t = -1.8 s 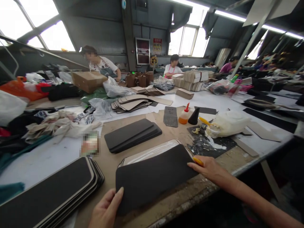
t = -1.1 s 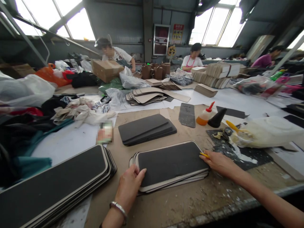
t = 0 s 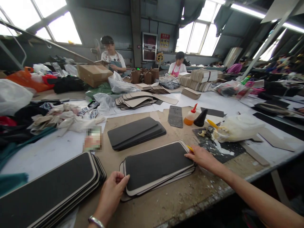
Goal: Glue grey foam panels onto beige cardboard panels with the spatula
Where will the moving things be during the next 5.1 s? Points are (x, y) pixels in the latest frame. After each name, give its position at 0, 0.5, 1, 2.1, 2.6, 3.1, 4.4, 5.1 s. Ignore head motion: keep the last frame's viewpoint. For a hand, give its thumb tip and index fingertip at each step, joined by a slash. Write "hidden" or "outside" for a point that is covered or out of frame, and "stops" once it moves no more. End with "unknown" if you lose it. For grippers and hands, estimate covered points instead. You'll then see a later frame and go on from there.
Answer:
yellow-handled glue brush: (191, 150) (192, 154) (192, 155) (191, 154) (203, 166) hidden (196, 152) (200, 162)
grey foam panel: (158, 165) (155, 170) (158, 170) (152, 174) (158, 172) (157, 171) (155, 171) (158, 170)
beige cardboard panel: (158, 167) (148, 175) (146, 176) (160, 175) (153, 173) (146, 174) (158, 161) (151, 168)
left hand: (132, 172)/(124, 180) (124, 177)/(120, 183) (123, 184)/(119, 184) (125, 182)/(120, 185) (125, 181)/(119, 186) (123, 181)/(117, 185) (127, 177)/(121, 181) (126, 175)/(121, 183)
right hand: (186, 154)/(190, 154) (184, 159)/(191, 161) (184, 160)/(191, 162) (184, 161)/(191, 164) (182, 161)/(192, 164) unknown

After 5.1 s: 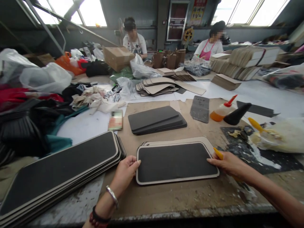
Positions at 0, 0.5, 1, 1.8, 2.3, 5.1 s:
yellow-handled glue brush: (228, 166) (201, 155) (170, 143) (116, 148) (112, 146) (244, 145)
grey foam panel: (176, 163) (179, 162) (108, 150) (54, 164) (54, 163) (98, 143)
beige cardboard panel: (176, 164) (179, 164) (108, 151) (54, 166) (54, 164) (98, 143)
left hand: (144, 160)/(139, 165) (141, 160)/(138, 164) (33, 167)/(35, 170) outside outside unknown

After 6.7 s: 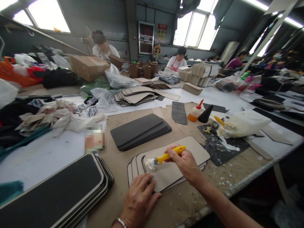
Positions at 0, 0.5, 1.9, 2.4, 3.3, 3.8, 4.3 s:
yellow-handled glue brush: (166, 156) (199, 142) (201, 146) (203, 157) (217, 161) (200, 175) (170, 197)
left hand: (158, 192)/(157, 183) (156, 191)/(156, 181) (155, 192)/(154, 184) (156, 194)/(155, 185) (156, 194)/(155, 188) (153, 195)/(153, 186) (153, 194)/(153, 185)
right hand: (168, 148)/(166, 152) (198, 134)/(199, 138) (199, 142)/(198, 144) (199, 157)/(197, 157) (220, 158)/(217, 159) (197, 177)/(193, 174) (171, 203)/(165, 202)

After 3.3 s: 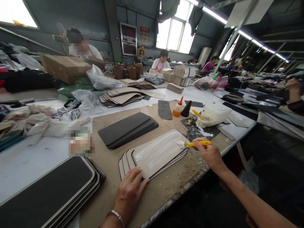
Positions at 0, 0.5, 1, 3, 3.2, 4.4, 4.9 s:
yellow-handled glue brush: (194, 144) (181, 156) (157, 175) (194, 143) (185, 152) (167, 148) (194, 133)
right hand: (195, 141)/(194, 143) (179, 157)/(176, 156) (158, 179)/(152, 179) (193, 142)/(191, 143) (186, 151)/(182, 152) (169, 144)/(166, 147) (195, 129)/(193, 131)

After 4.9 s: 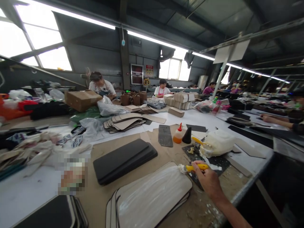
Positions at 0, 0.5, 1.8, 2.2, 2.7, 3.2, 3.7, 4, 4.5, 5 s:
yellow-handled glue brush: (194, 168) (155, 149) (144, 153) (169, 192) (221, 224) (209, 200) (185, 171) (184, 171) (183, 170) (186, 171)
grey foam panel: (122, 158) (122, 158) (118, 153) (132, 185) (157, 189) (156, 217) (156, 197) (158, 194) (156, 198) (155, 201)
right hand: (194, 163)/(194, 165) (151, 151)/(153, 153) (136, 156)/(135, 159) (156, 199)/(152, 200) (192, 182)/(198, 196) (187, 188)/(187, 196) (179, 173)/(182, 176) (180, 172)/(181, 176) (180, 172)/(181, 175) (184, 172)/(187, 176)

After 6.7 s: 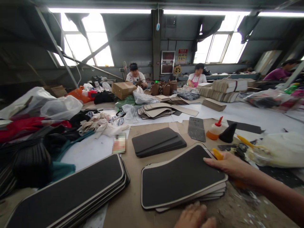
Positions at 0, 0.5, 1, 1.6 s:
yellow-handled glue brush: (229, 170) hidden hidden (222, 174)
grey foam panel: (183, 178) (213, 169) (201, 163) (176, 185)
beige cardboard panel: (183, 179) (208, 173) (180, 173) (179, 185)

